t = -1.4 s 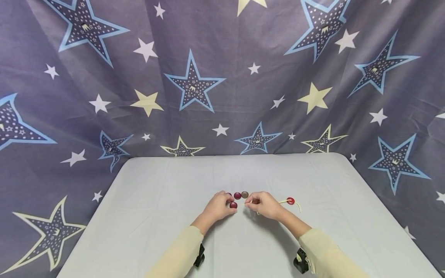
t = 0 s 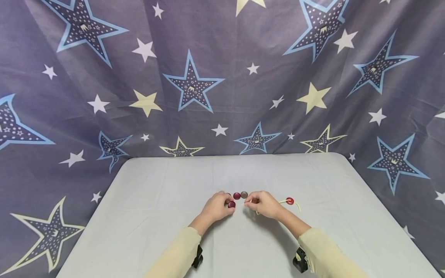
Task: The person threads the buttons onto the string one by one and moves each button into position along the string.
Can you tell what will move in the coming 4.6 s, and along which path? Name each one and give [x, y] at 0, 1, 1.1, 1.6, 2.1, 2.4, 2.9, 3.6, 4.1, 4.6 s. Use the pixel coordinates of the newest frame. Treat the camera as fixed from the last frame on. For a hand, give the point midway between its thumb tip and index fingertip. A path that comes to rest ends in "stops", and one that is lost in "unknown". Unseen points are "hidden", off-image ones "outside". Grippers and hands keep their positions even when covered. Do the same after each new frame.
left hand: [229, 205] [227, 202] [227, 201] [228, 199] [229, 198] [229, 198] [231, 197] [233, 198] stops

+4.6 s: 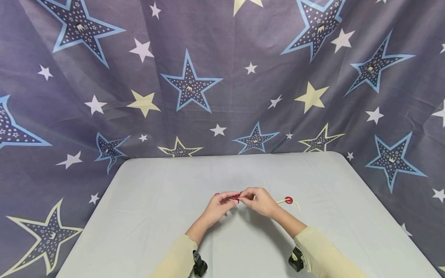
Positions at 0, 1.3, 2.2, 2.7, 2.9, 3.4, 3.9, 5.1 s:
pale yellow string: [277, 202] [276, 203] [256, 206] [256, 207] [255, 206] [276, 203] stops

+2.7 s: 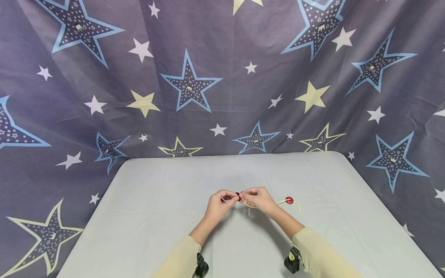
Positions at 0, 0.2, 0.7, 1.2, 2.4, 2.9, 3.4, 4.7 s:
dark red button: [238, 196] [238, 196] [237, 196] [237, 197] [238, 198] [241, 199] [242, 198] [248, 198]
pale yellow string: [256, 207] [256, 206] [276, 203] [275, 203] [278, 203] [280, 202] [238, 198] [242, 198]

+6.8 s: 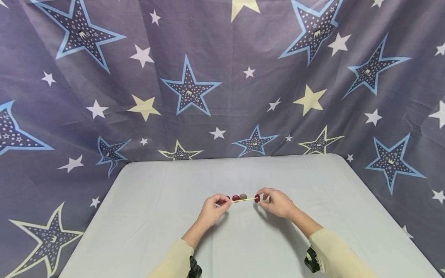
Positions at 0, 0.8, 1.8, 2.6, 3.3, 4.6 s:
dark red button: [257, 198] [261, 198] [263, 197] [268, 199] [272, 199] [281, 200]
pale yellow string: [246, 199] [248, 199] [250, 198] [253, 199] [256, 199] [260, 201]
right hand: [253, 199] [256, 198] [258, 198] [263, 198] [269, 199] [277, 200]

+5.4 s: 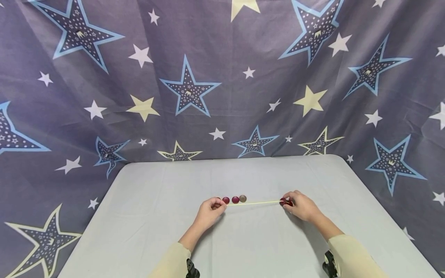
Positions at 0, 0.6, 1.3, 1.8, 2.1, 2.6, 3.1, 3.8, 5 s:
pale yellow string: [261, 203] [260, 204] [260, 204] [260, 204] [260, 204] [260, 206] [255, 207] [243, 207] [268, 204]
right hand: [279, 202] [278, 201] [278, 201] [274, 197] [269, 197] [262, 198] [254, 199] [240, 202] [229, 206]

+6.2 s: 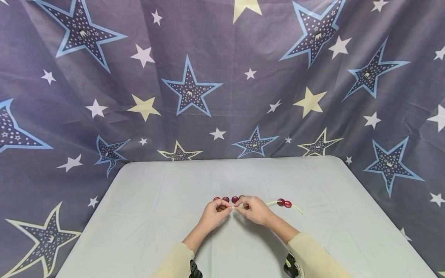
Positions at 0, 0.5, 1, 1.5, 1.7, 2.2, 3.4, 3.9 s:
left hand: [227, 208] [223, 205] [213, 202] [206, 199] [206, 198] [213, 199] [216, 199] [219, 199]

